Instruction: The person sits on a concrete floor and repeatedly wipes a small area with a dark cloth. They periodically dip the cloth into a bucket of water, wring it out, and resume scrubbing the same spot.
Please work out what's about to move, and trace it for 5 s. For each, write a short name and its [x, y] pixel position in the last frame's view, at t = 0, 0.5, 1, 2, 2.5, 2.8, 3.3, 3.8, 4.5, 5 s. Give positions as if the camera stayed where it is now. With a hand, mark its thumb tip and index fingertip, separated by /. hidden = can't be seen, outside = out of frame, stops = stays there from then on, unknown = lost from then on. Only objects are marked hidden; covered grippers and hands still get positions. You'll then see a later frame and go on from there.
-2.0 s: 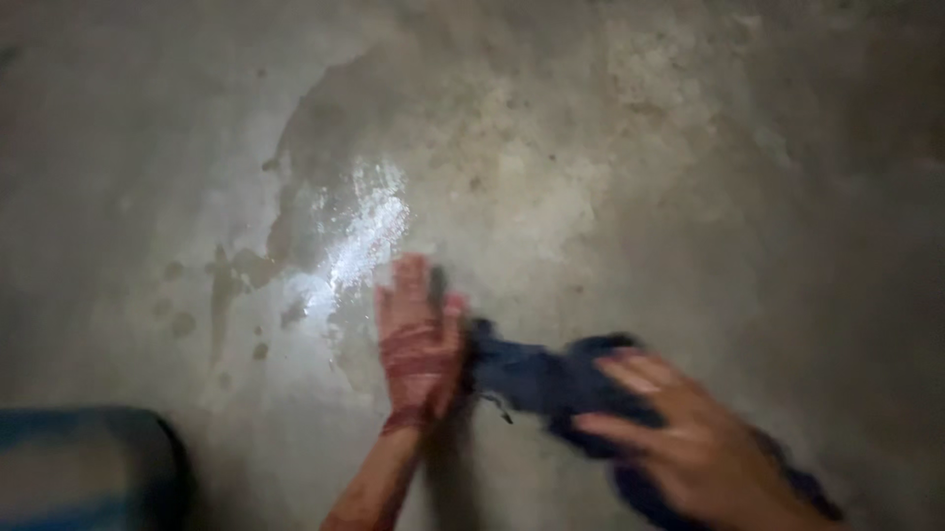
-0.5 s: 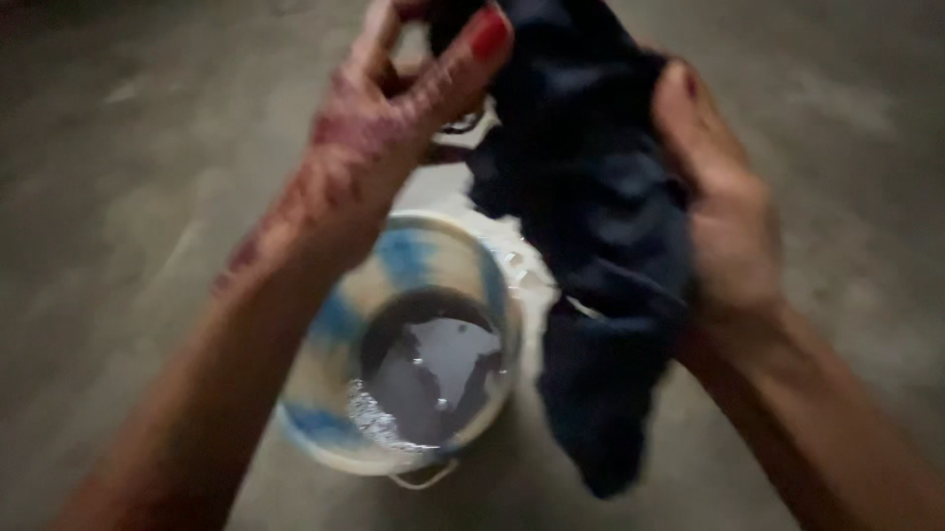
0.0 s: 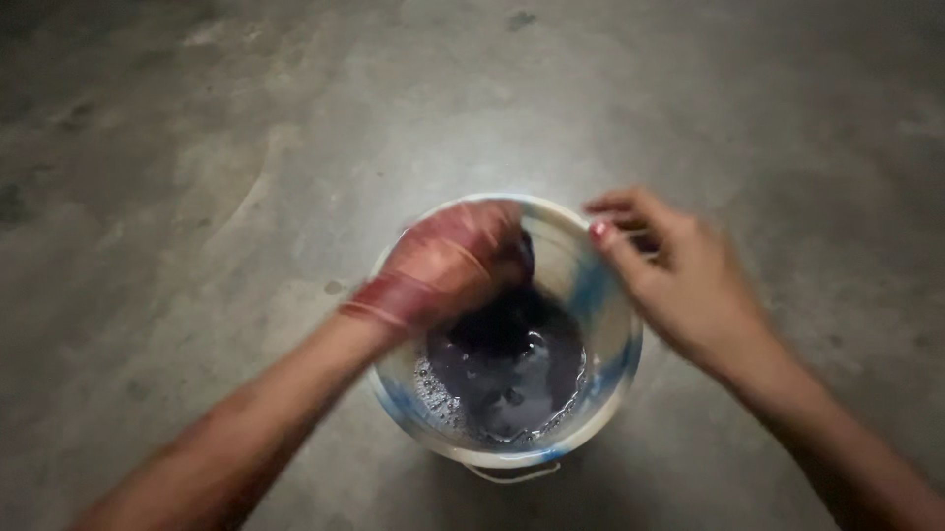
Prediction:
dark navy cloth: [499, 302] [494, 375] [488, 355] [509, 267] [501, 274] [471, 289] [468, 331] [435, 372] [907, 229] [850, 367]
blue and cream striped bucket: [505, 332] [474, 343] [488, 338] [486, 353] stops
left hand: [514, 269]/[503, 241] [521, 355]/[518, 338] [535, 317]/[530, 315] [375, 193]/[394, 210] [396, 211]/[435, 209] [463, 207]/[453, 218] [428, 257]/[444, 261] [502, 281]/[518, 308] [802, 112]/[745, 142] [759, 379]/[709, 353]
right hand: [596, 236]/[585, 219] [529, 346]/[533, 322] [551, 348]/[554, 353] [573, 249]/[545, 215] [558, 285]/[539, 243] [561, 261]/[502, 280] [517, 269]/[510, 273] [422, 356]/[436, 347] outside outside

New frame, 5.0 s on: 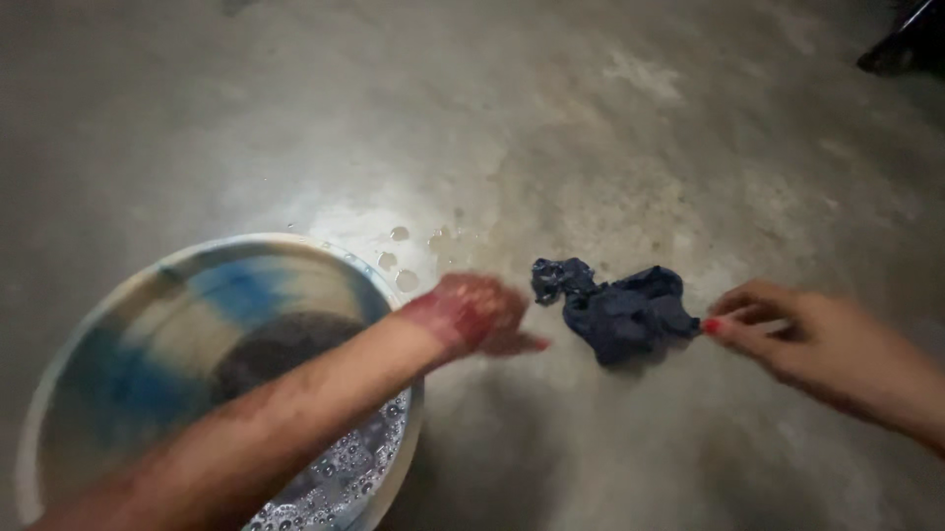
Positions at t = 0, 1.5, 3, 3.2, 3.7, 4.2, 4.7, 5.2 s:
dark navy cloth: [620, 313] [663, 311] [663, 311] [657, 263] [705, 178] [576, 165] [715, 186] [531, 234]
left hand: [553, 339]/[516, 321] [366, 318]/[371, 307] [507, 237]/[498, 227] [484, 252]/[455, 219] [506, 256]/[485, 217] [466, 262]/[452, 233] [462, 257]/[453, 224] [459, 255]/[444, 224]
right hand: [718, 327]/[733, 318] [565, 343]/[569, 313] [698, 301]/[714, 294] [626, 321]/[679, 289] [683, 252]/[710, 231] [516, 254]/[524, 227] [702, 267]/[716, 254] [487, 311]/[490, 276]

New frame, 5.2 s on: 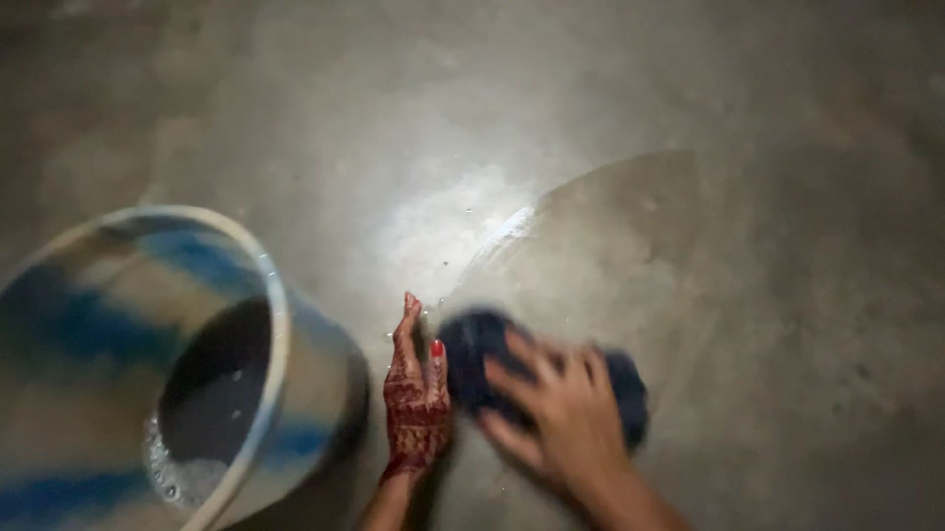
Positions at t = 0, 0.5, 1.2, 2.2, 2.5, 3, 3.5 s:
dark navy cloth: [532, 376] [884, 251] [611, 434] [557, 340] [904, 476] [862, 252] [623, 523]
left hand: [457, 352]/[436, 306] [538, 376]/[520, 327] [493, 362]/[483, 320] [443, 348]/[434, 299] [533, 361]/[496, 302] [605, 394]/[553, 317] [482, 400]/[437, 346]
right hand: [503, 420]/[507, 368] [817, 246]/[854, 224] [595, 457]/[581, 423] [534, 321]/[551, 277] [826, 448]/[874, 427] [719, 262]/[751, 235] outside/[575, 493]

